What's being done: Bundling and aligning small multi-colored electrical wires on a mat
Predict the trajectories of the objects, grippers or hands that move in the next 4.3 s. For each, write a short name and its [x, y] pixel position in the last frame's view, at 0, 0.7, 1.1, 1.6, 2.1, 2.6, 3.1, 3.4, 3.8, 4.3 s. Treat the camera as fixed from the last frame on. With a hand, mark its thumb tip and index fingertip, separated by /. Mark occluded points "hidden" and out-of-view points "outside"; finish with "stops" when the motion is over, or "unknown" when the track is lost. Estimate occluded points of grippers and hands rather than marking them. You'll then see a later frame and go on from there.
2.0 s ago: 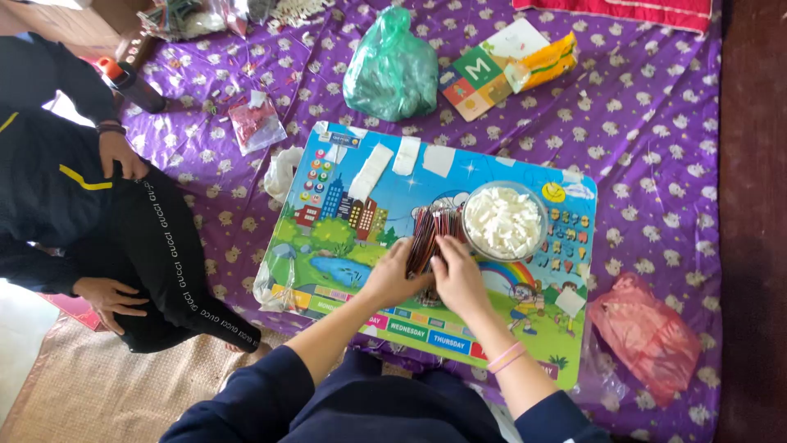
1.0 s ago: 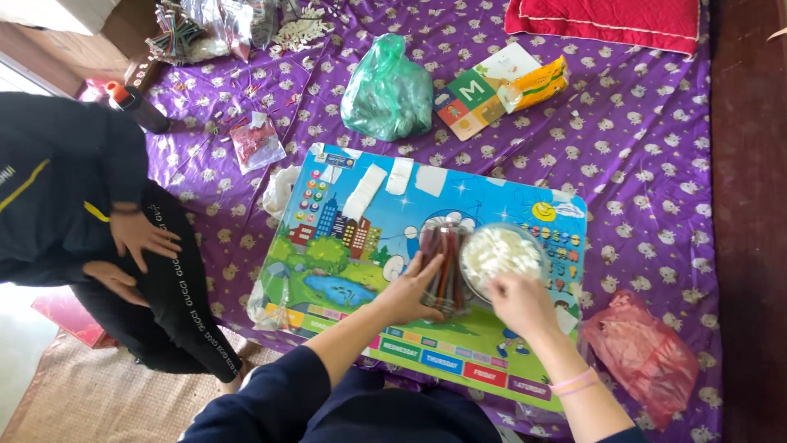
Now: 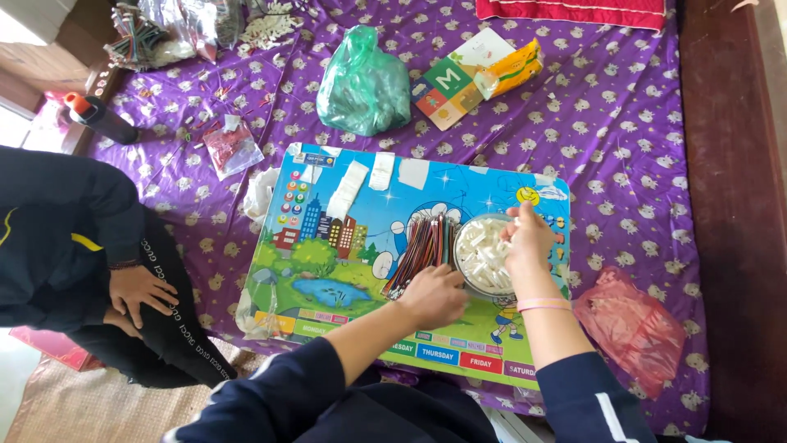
small strip of multicolored wires: hidden [424, 201] [411, 214] [399, 225] [409, 255] [403, 291] [395, 283] [385, 281] [382, 286] [364, 277]
handful of white connectors: hidden hidden hidden hidden hidden hidden hidden [457, 263] [453, 268] [459, 286]
left hand: [460, 307]/[457, 302] [424, 245]/[416, 214] [430, 245]/[432, 247] [405, 211]/[413, 214] [413, 215]/[421, 216] [434, 257]/[432, 261] [432, 250]/[432, 254] [424, 253]/[426, 254] [426, 271]/[428, 272] [414, 280]/[415, 281]
right hand: [529, 197]/[508, 210] [433, 239]/[427, 241] [423, 254]/[423, 256] [419, 269]/[421, 271] [411, 306]/[417, 301] [434, 227]/[438, 250] [430, 228]/[427, 241] [451, 247]/[438, 236] [438, 264]/[432, 248] [440, 267]/[436, 257]

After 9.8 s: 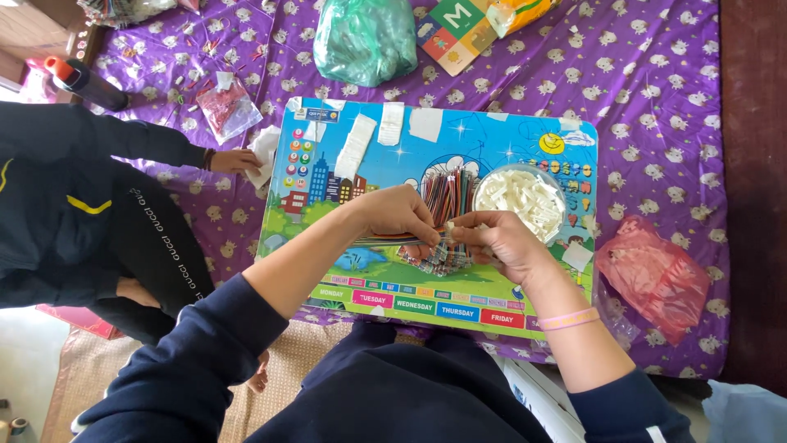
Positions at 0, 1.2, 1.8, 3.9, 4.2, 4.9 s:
small strip of multicolored wires: [387, 239] [395, 241] [390, 244] [331, 221] stops
left hand: [433, 240]/[434, 241] [443, 235]/[439, 248] [439, 246]/[436, 254] [429, 219]/[426, 226] [426, 227]/[429, 234] [451, 271]/[450, 276]

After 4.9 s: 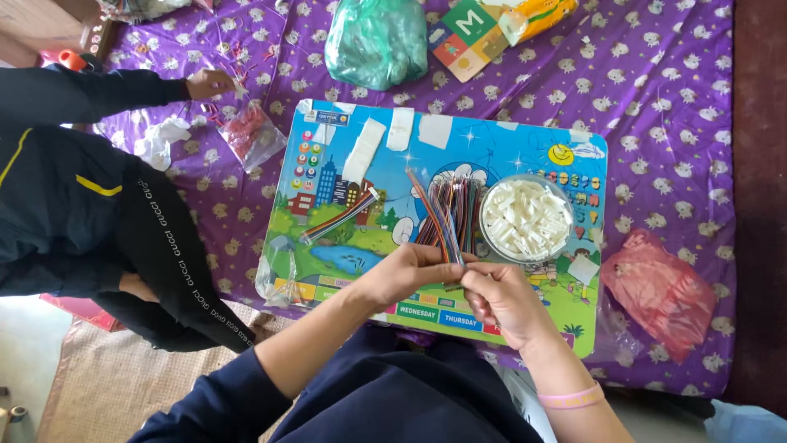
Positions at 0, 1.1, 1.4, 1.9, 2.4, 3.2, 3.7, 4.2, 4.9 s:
small strip of multicolored wires: [437, 221] [437, 220] [438, 239] [432, 281] [427, 274] [404, 270] [402, 278] [394, 257] [395, 253]
handful of white connectors: hidden hidden hidden hidden [501, 254] [487, 263] [492, 277] [509, 260] [513, 249]
left hand: [458, 272]/[456, 277] [463, 230]/[462, 247] [443, 194]/[452, 202] [477, 242]/[478, 248] [465, 244]/[462, 246] [451, 237]/[451, 242] [454, 264]/[457, 268] [455, 255]/[454, 258] [451, 253]/[453, 258]
right hand: [457, 277]/[449, 283] [450, 284]/[453, 284] [448, 298]/[447, 299] [473, 213]/[469, 225] [477, 219]/[467, 236] [480, 223]/[452, 220] [464, 260]/[457, 245] [483, 242]/[472, 235] [480, 242]/[470, 233]

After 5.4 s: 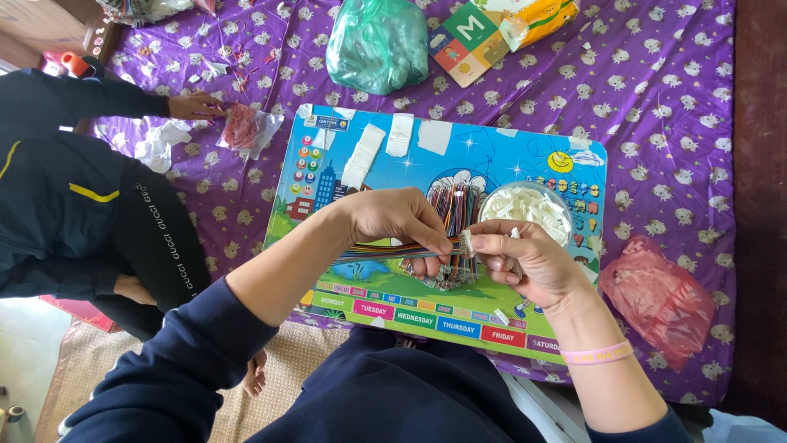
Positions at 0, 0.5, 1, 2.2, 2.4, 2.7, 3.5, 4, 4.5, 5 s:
small strip of multicolored wires: [395, 253] [398, 247] [400, 249] [416, 254] [417, 255] [411, 261] [405, 261] [411, 256] [398, 251] [402, 243]
handful of white connectors: [513, 251] [514, 249] [525, 224] hidden hidden hidden hidden hidden hidden hidden
left hand: [449, 255]/[450, 258] [450, 254]/[449, 256] [458, 249]/[455, 253] [474, 231]/[471, 232] [474, 236]/[471, 236] [473, 236]/[471, 237] [463, 245]/[465, 248] [462, 239]/[464, 243] [451, 256]/[453, 258] [453, 251]/[455, 252]
right hand: [478, 246]/[468, 238] [473, 244]/[467, 237] [509, 210]/[514, 207] [484, 200]/[469, 209] [484, 203]/[466, 208] [480, 206]/[468, 217] [475, 250]/[467, 223] [463, 252]/[452, 248] [480, 247]/[470, 240] [482, 241]/[472, 233]

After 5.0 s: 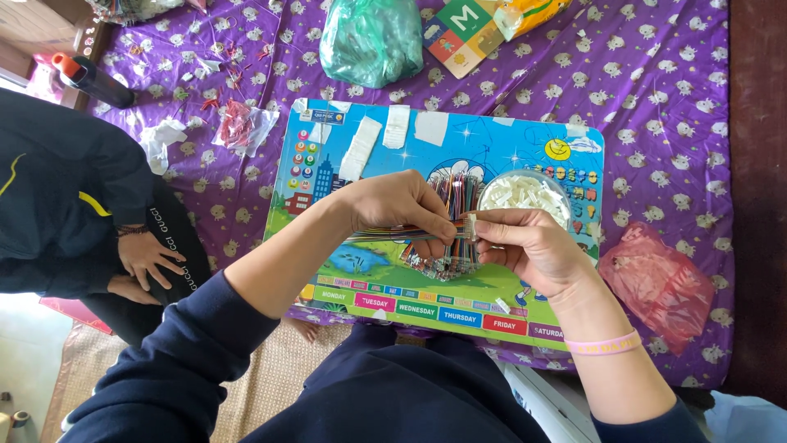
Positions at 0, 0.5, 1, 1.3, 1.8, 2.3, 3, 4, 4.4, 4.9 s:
small strip of multicolored wires: [401, 233] [401, 230] [399, 233] [400, 237] [400, 244] [401, 248] [409, 254] [440, 228] [358, 206] [345, 231]
left hand: [452, 238]/[454, 240] [451, 236]/[452, 237] [450, 238]/[450, 239] [450, 245]/[450, 244] [449, 250]/[449, 249] [450, 251]/[451, 250] [445, 251]/[445, 263] [451, 236]/[436, 250] [367, 198]/[361, 197] [429, 236]/[420, 246]
right hand: [481, 228]/[470, 222] [477, 225]/[468, 217] [472, 230]/[467, 223] [471, 234]/[465, 227] [472, 239]/[467, 234] [474, 244]/[469, 238] [464, 249]/[460, 243] [461, 236]/[460, 229] [509, 234]/[520, 209] [543, 203]/[541, 203]

